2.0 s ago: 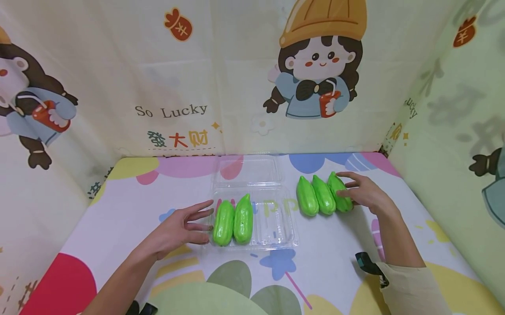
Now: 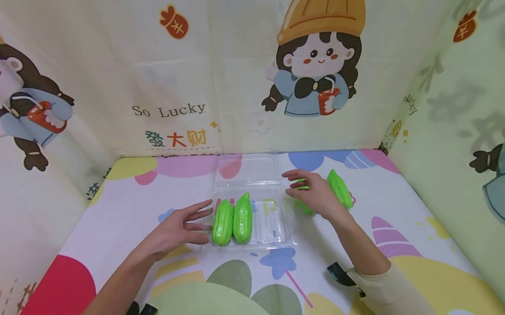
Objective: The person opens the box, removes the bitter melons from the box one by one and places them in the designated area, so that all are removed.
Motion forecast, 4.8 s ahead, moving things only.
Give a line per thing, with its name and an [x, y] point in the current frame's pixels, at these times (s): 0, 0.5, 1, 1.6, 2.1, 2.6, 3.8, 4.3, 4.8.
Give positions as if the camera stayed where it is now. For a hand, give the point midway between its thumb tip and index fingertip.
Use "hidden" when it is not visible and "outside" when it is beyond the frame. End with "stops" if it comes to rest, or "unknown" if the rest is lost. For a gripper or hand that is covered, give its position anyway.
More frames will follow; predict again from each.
green bitter melon: [243, 220] [243, 220] [243, 220] [243, 221] [245, 222] [245, 223] [247, 221] [250, 218] [258, 215]
right hand: [285, 185] [263, 193] [250, 204] [243, 214] [239, 219] [238, 220] [241, 218] [246, 214] [255, 210]

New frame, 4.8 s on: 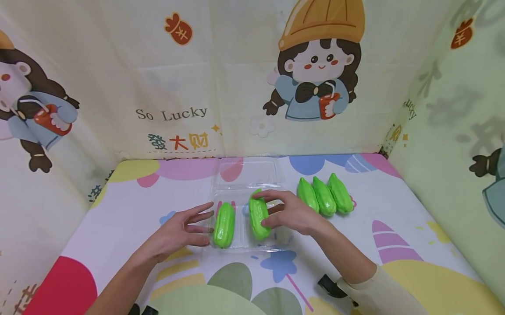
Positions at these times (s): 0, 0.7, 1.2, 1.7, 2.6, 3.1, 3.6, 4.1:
green bitter melon: [259, 217] [272, 212] [285, 207] [301, 206] [313, 225] [313, 238] [310, 239] [308, 239]
right hand: [256, 212] [270, 208] [284, 205] [300, 204] [309, 224] [310, 238] stops

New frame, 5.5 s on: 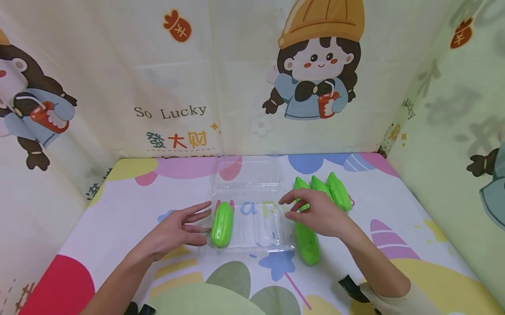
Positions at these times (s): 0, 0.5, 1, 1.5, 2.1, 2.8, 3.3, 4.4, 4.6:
green bitter melon: [222, 224] [222, 224] [222, 224] [222, 227] [222, 227] [223, 227] [225, 226] [238, 224] [242, 221]
right hand: [284, 213] [247, 210] [224, 216] [215, 223] [214, 227] [213, 228] [216, 225] [230, 221] [235, 218]

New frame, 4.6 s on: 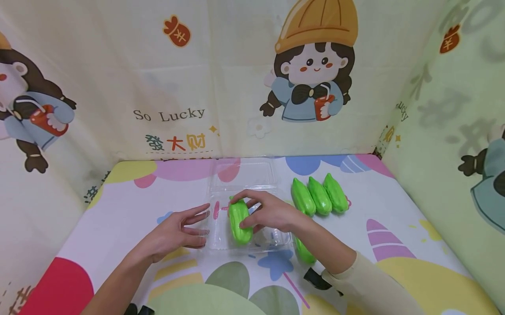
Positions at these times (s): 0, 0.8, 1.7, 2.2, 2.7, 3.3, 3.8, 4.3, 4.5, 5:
green bitter melon: [241, 221] [263, 216] [299, 219] [309, 220] [323, 220] [331, 226] [332, 235] stops
right hand: [234, 218] [259, 211] [295, 216] [305, 217] [319, 217] [326, 226] [328, 234] [324, 234] [324, 234] [321, 231]

